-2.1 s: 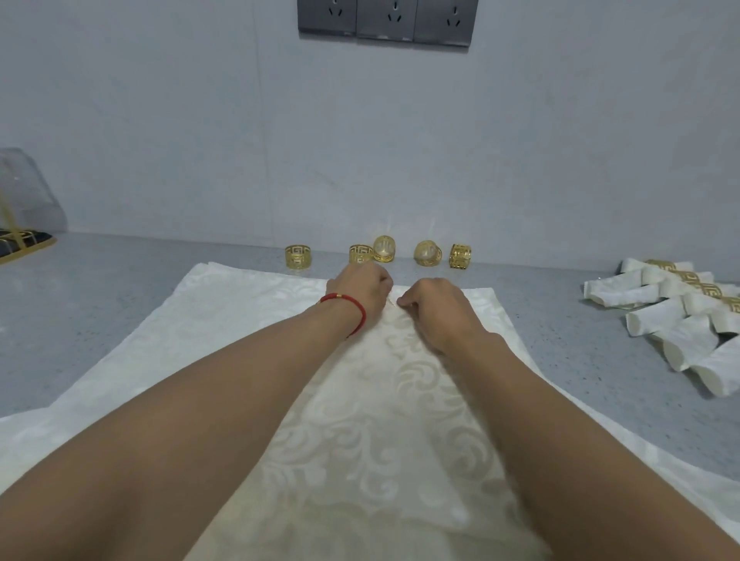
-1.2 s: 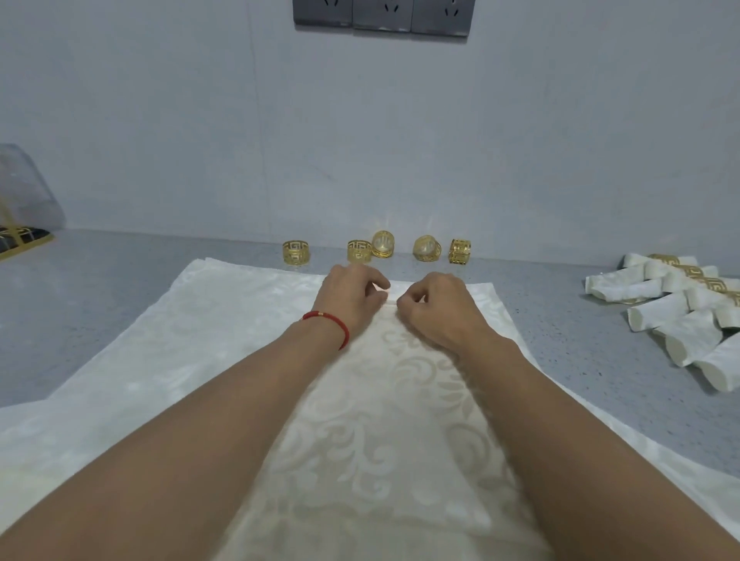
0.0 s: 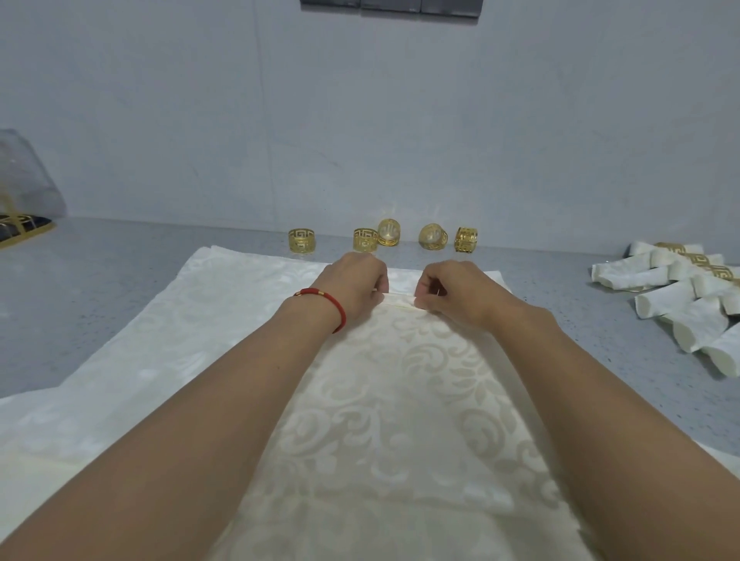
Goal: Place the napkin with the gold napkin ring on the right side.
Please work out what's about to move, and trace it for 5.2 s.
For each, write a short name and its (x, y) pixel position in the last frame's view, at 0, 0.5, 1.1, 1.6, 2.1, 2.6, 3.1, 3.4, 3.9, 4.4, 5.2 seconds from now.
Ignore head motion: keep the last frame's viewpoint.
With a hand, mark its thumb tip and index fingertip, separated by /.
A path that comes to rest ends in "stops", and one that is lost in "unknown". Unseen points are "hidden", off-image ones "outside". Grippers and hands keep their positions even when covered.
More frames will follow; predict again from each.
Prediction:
cream patterned cloth napkin: (399, 403) (402, 404) (401, 404) (394, 380) (392, 385) (397, 389) (392, 387) (396, 382) (390, 381) (394, 390) (391, 395)
left hand: (376, 289)/(382, 290) (368, 298)/(383, 306) (365, 299)/(378, 302) (351, 286)/(368, 288) (352, 295)/(360, 292) (339, 302)/(359, 304) (323, 309)/(345, 316) (315, 310)/(339, 312) (327, 321)/(334, 315) (315, 328)/(333, 337) (287, 357)/(324, 356)
right hand: (420, 300)/(424, 301) (428, 311)/(418, 313) (432, 309)/(433, 311) (429, 296)/(424, 296) (448, 296)/(435, 287) (458, 321)/(440, 319) (449, 322)/(441, 314) (474, 326)/(456, 327) (450, 329)/(444, 323) (463, 345)/(457, 350) (475, 364)/(455, 360)

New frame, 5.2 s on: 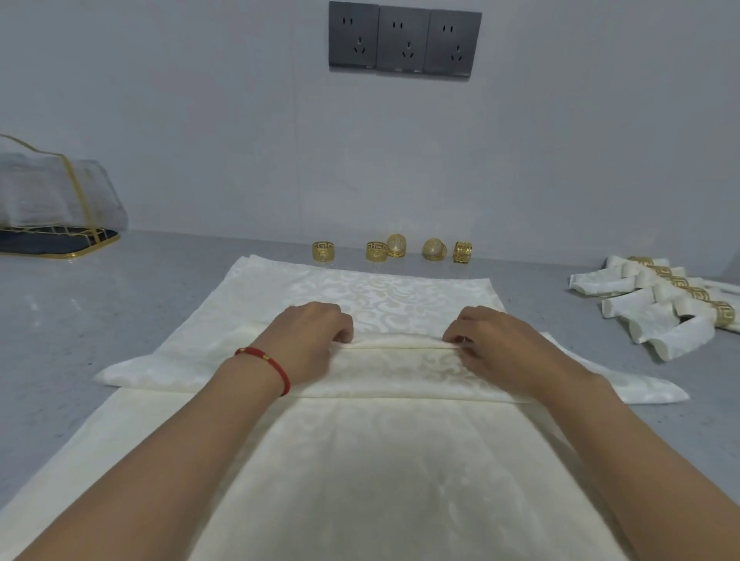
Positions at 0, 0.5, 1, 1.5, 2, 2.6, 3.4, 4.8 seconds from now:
cream patterned cloth napkin: (397, 368) (396, 369) (400, 372) (394, 355) (389, 356) (400, 370) (375, 358) (412, 368)
left hand: (318, 336)/(346, 337) (339, 328)/(348, 328) (339, 344)/(352, 345) (319, 333)/(348, 337) (332, 343)/(345, 337) (351, 382)/(360, 359) (353, 356)/(340, 357) (379, 359)/(359, 362)
right hand: (462, 346)/(448, 344) (453, 340)/(452, 346) (454, 346)/(453, 348) (452, 342)/(451, 341) (439, 343)/(431, 345) (464, 371)/(445, 368) (367, 352)/(397, 314) (438, 351)/(445, 360)

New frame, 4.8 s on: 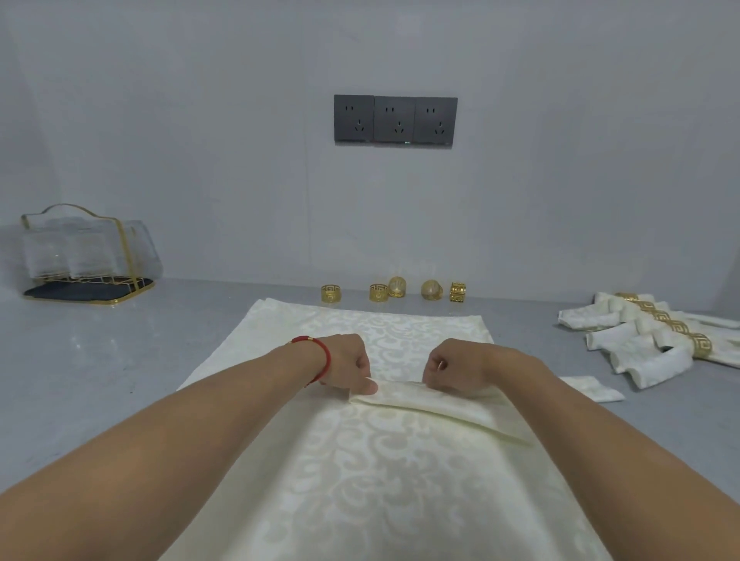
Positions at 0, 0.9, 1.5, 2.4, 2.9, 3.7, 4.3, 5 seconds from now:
cream patterned cloth napkin: (405, 394) (411, 399) (393, 395) (394, 387) (405, 385) (402, 388) (402, 388) (303, 328)
left hand: (375, 386)/(358, 390) (376, 392)/(364, 373) (375, 390)/(366, 391) (392, 385)/(386, 377) (395, 391)/(391, 371) (387, 382)/(387, 376) (396, 394)/(386, 371) (268, 331)/(275, 327)
right hand: (428, 379)/(435, 387) (426, 368)/(419, 387) (406, 384)/(416, 383) (403, 386)/(394, 379) (406, 394)/(392, 379) (405, 383)/(391, 372) (411, 385)/(398, 376) (343, 302)/(340, 308)

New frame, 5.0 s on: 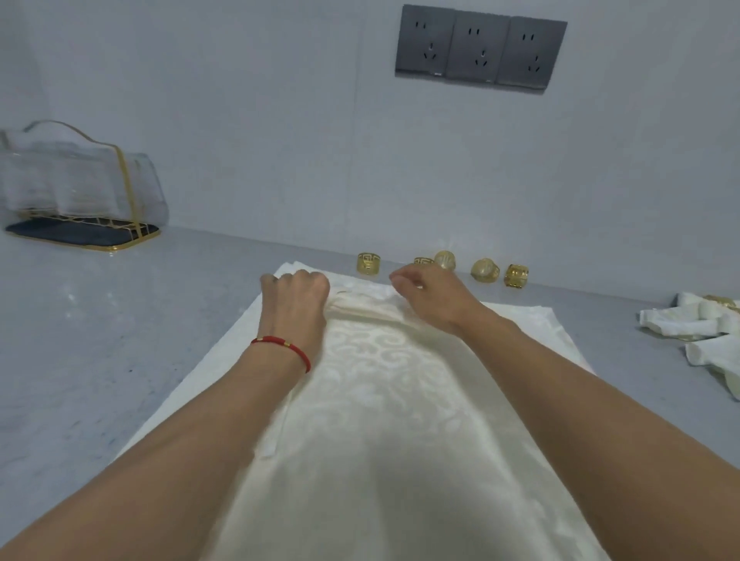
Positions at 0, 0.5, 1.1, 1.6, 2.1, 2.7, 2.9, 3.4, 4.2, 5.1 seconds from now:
cream patterned cloth napkin: (347, 305) (322, 298) (346, 296) (412, 315) (417, 313) (421, 325) (422, 324) (427, 321) (441, 327) (460, 331)
gold napkin ring: (368, 264) (362, 256) (474, 290) (496, 339) (497, 347) (493, 357) (500, 345) (490, 363) (473, 335) (491, 338)
left hand: (302, 305)/(313, 302) (284, 307)/(293, 297) (302, 308)/(304, 301) (359, 331)/(357, 325) (361, 328)/(349, 326) (360, 341)/(353, 335) (359, 337)/(350, 331) (364, 326)/(365, 321) (395, 330)/(406, 332) (412, 325)/(422, 337)
right hand: (396, 277)/(388, 283) (370, 270)/(369, 252) (469, 287)/(494, 282) (489, 340)/(508, 318) (492, 367)/(500, 335) (486, 378)/(495, 342) (495, 353)/(501, 335) (484, 381)/(495, 348) (472, 338)/(484, 319) (492, 342)/(485, 342)

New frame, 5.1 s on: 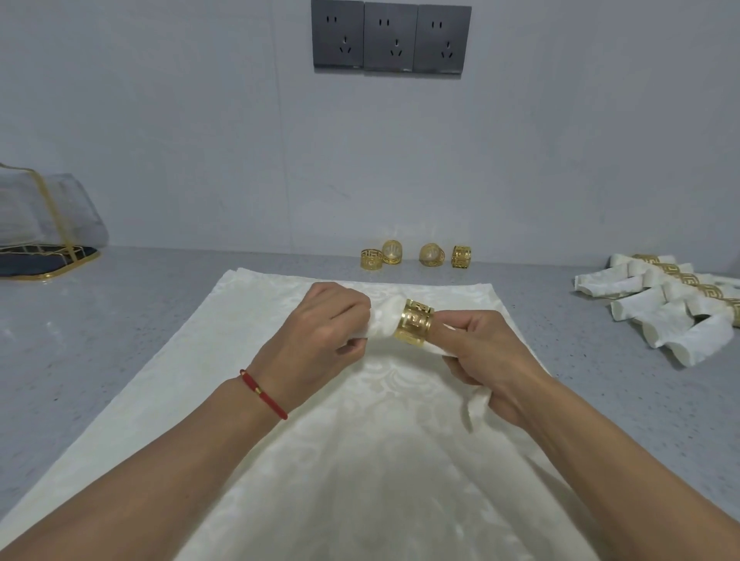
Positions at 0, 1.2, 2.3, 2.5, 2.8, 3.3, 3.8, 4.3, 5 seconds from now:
cream patterned cloth napkin: (386, 319) (391, 320) (401, 330) (395, 309) (434, 301) (537, 298) (672, 362) outside (712, 329)
gold napkin ring: (414, 323) (358, 324) (379, 332) (372, 305) (418, 299) (596, 301) outside outside outside
left hand: (341, 319)/(347, 330) (369, 335)/(368, 306) (375, 324)/(385, 315) (366, 299)/(375, 299) (409, 288)/(418, 294) (566, 278)/(564, 294) (709, 373)/(681, 370) outside (694, 307)/(699, 298)
right hand: (418, 326)/(412, 327) (436, 311)/(433, 303) (407, 326)/(406, 324) (428, 359)/(428, 366) (450, 285)/(434, 272) (622, 311)/(595, 289) outside outside outside

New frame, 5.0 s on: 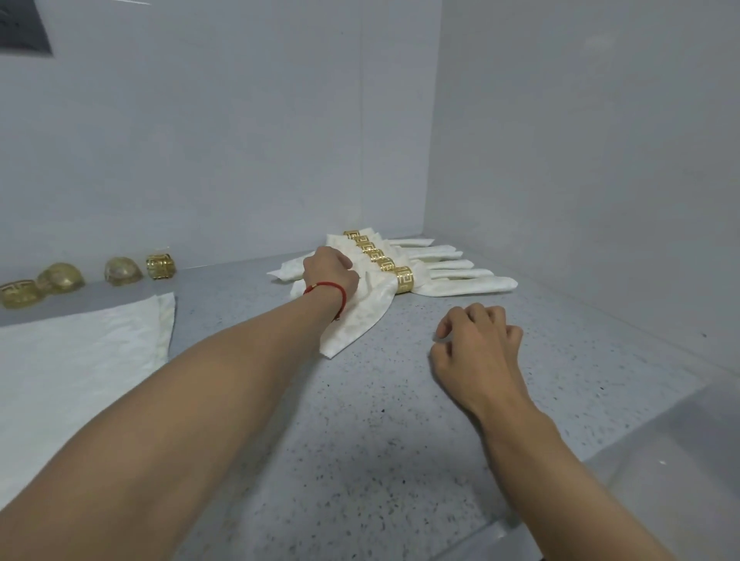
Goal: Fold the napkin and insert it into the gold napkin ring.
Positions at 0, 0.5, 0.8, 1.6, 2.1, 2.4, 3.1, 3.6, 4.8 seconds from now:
cream patterned cloth napkin: (64, 382) (64, 382) (64, 382) (62, 432) (115, 430) (151, 477) (180, 450) (191, 451) (199, 453)
left hand: (344, 274)/(350, 266) (101, 407)/(139, 380) outside outside outside outside outside (7, 370)/(40, 341) (20, 343)/(24, 337)
right hand: (443, 337)/(440, 330) (267, 412)/(266, 401) outside (64, 468)/(33, 500) outside outside (27, 357)/(52, 338) (44, 347)/(59, 343) (64, 332)/(53, 344)

